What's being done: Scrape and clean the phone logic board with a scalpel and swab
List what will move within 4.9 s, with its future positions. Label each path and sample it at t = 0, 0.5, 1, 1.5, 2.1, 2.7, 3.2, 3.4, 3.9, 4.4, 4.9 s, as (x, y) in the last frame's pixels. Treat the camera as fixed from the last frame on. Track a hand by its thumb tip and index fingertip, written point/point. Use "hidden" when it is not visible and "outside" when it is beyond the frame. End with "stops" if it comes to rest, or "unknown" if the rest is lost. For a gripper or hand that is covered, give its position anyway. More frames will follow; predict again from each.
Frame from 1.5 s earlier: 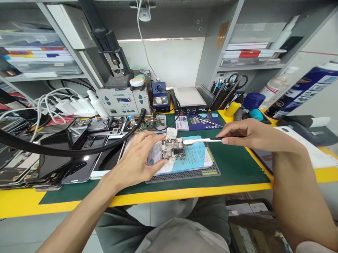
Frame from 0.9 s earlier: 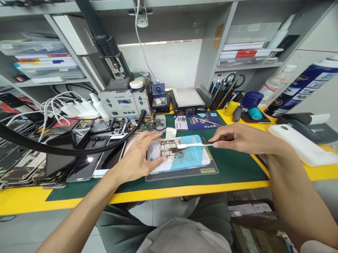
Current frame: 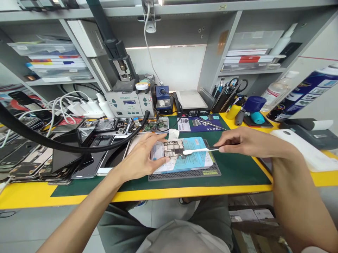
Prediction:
white toothbrush with black grip: (207, 150) (206, 150) (203, 151) (208, 151) (203, 148) (203, 144) (191, 141) (195, 140) (193, 140) (197, 140) (197, 139)
right hand: (216, 151)/(214, 152) (216, 152)/(213, 151) (214, 152)/(211, 153) (220, 152)/(217, 152) (212, 149)/(210, 150) (212, 146)/(210, 147) (199, 142)/(196, 143) (202, 141)/(199, 142) (201, 141)/(198, 142) (206, 141)/(203, 142) (204, 141)/(202, 141)

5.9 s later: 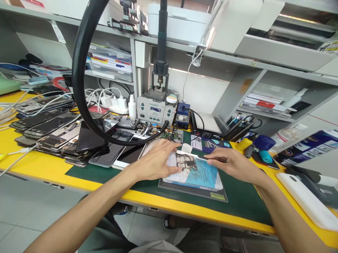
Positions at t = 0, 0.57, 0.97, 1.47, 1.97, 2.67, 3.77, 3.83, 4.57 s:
white toothbrush with black grip: (199, 157) (196, 157) (198, 163) (202, 169) (202, 172) (207, 180) (215, 172) stops
left hand: (180, 170)/(182, 147) (180, 170)/(179, 145) (180, 170)/(182, 147) (180, 171)/(183, 150) (170, 170)/(181, 152) (168, 174)/(185, 154) (176, 178)/(188, 157) (175, 178)/(188, 157) (189, 178)/(190, 155)
right hand: (207, 161)/(202, 160) (204, 162)/(201, 162) (206, 168)/(202, 171) (212, 172)/(207, 176) (213, 176)/(207, 179) (218, 183)/(214, 188) (224, 173)/(218, 173) stops

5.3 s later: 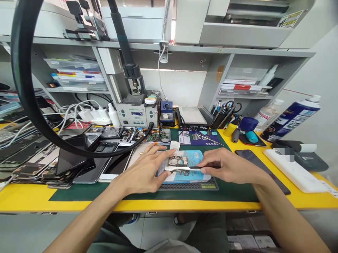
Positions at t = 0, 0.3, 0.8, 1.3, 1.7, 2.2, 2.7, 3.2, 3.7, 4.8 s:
white toothbrush with black grip: (190, 168) (199, 168) (189, 168) (189, 162) (192, 161) (190, 159) (190, 164) (188, 157) (188, 156) (201, 155)
right hand: (200, 169)/(200, 174) (210, 169)/(209, 172) (198, 169)/(198, 173) (199, 162)/(198, 165) (201, 162)/(199, 164) (201, 161)/(201, 167) (200, 165)/(199, 170) (197, 157)/(196, 161) (197, 156)/(194, 157) (210, 156)/(210, 159)

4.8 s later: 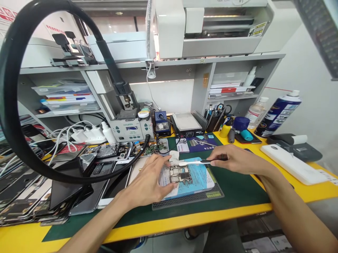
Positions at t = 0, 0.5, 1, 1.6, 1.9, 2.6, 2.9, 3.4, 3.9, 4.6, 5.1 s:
white toothbrush with black grip: (201, 162) (198, 163) (197, 165) (199, 169) (204, 170) (213, 170) (206, 173) (201, 169) (201, 157) (207, 156) (197, 167)
phone logic board: (181, 174) (181, 174) (181, 174) (181, 174) (181, 174) (181, 174) (181, 174) (181, 174) (181, 174) (173, 168) (157, 146)
left hand: (174, 184)/(172, 157) (175, 185)/(172, 156) (174, 185)/(172, 157) (175, 185)/(173, 158) (175, 185)/(173, 158) (175, 185)/(173, 159) (175, 185)/(172, 158) (176, 185)/(173, 158) (174, 185)/(172, 158) (168, 178)/(163, 149) (147, 146)/(153, 147)
right hand: (210, 162)/(210, 165) (206, 163)/(206, 166) (205, 167)/(206, 168) (207, 170)/(207, 170) (212, 170)/(212, 171) (219, 173)/(219, 172) (212, 173)/(211, 173) (208, 170)/(206, 169) (209, 160)/(206, 159) (216, 160)/(212, 159) (205, 168)/(203, 167)

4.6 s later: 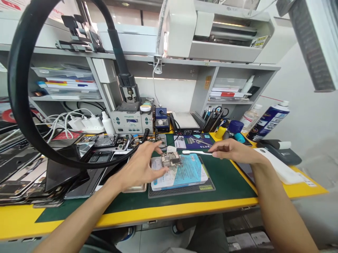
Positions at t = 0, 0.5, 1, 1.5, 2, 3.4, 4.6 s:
white toothbrush with black grip: (203, 153) (193, 161) (192, 151) (195, 130) (198, 132) (194, 154) (194, 158)
phone logic board: (172, 160) (159, 138) (153, 132) (166, 146) (170, 151) (175, 165) (174, 166)
left hand: (166, 169)/(163, 142) (150, 137)/(154, 139) (142, 130)/(152, 144) (152, 141)/(165, 156) (156, 143)/(169, 160) (168, 174)/(168, 156) (169, 172)/(170, 154)
right hand: (212, 155)/(207, 156) (201, 162)/(198, 162) (200, 155)/(198, 155) (186, 143)/(185, 147) (182, 147)/(193, 156) (199, 153)/(211, 160) (196, 158)/(202, 160)

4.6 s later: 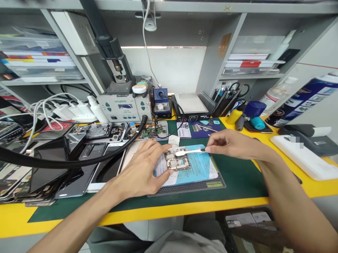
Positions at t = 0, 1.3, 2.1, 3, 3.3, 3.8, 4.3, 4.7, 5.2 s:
white toothbrush with black grip: (200, 150) (196, 138) (182, 140) stops
small white cleaning wipe: (174, 141) (174, 141) (186, 139) (179, 134) (175, 136) (174, 143) (180, 136) (175, 138) (173, 142)
thin gold-handled scalpel: hidden (144, 159) (144, 159) hidden hidden hidden (155, 150) (152, 150) (140, 129)
left hand: (170, 169)/(172, 147) (144, 130)/(142, 133) (147, 136)/(143, 141) (175, 130)/(171, 139) (170, 131)/(168, 141) (170, 136)/(170, 143) (153, 152)/(143, 154) (149, 152)/(142, 153) (134, 127)/(129, 134)
right hand: (203, 152)/(211, 153) (193, 135)/(194, 131) (186, 133)/(184, 135) (193, 146)/(187, 143) (176, 147)/(177, 143) (183, 139)/(174, 139) (178, 134)/(181, 137) (172, 136)/(175, 137) (177, 136)/(178, 136)

